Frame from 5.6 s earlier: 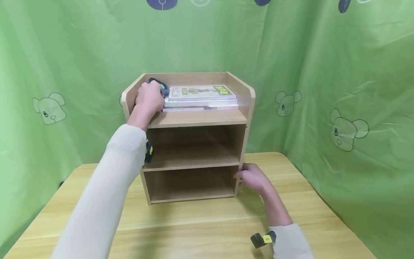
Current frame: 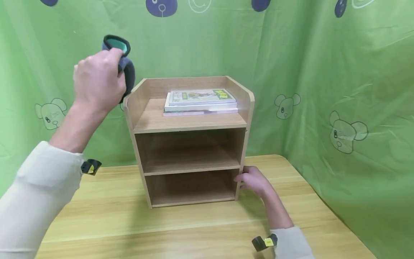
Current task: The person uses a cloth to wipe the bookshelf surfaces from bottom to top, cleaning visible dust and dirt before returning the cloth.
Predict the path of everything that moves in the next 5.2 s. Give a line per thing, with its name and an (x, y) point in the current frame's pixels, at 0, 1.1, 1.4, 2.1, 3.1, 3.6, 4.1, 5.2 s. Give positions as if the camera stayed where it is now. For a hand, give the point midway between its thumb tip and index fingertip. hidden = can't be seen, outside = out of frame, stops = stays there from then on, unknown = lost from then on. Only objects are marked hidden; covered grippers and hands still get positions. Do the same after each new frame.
gray and green cleaning cloth: (122, 66) (132, 85) (134, 88) (131, 88) (126, 106) (127, 101) (131, 89) hidden
left hand: (131, 61) (144, 93) (155, 96) (152, 89) (148, 111) (149, 103) (151, 97) unknown

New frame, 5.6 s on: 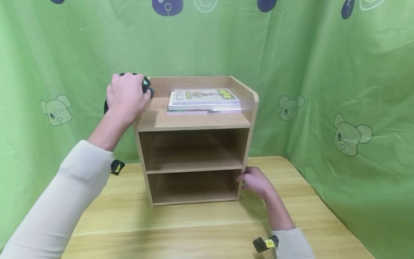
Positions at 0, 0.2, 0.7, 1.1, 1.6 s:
left hand: (157, 90) (160, 98) (149, 102) (148, 104) unknown

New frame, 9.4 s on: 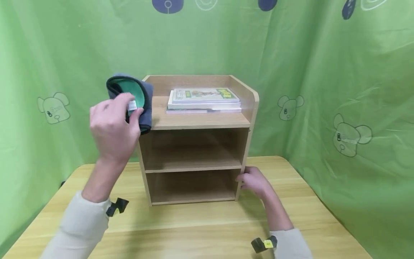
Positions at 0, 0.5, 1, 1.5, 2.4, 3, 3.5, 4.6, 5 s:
gray and green cleaning cloth: (131, 101) (132, 101) (136, 101) (135, 105) (143, 156) (147, 172) (147, 180) (154, 204) (154, 204)
left hand: (147, 98) (132, 87) (148, 96) (144, 109) (159, 157) (162, 175) (161, 182) (166, 201) (168, 200)

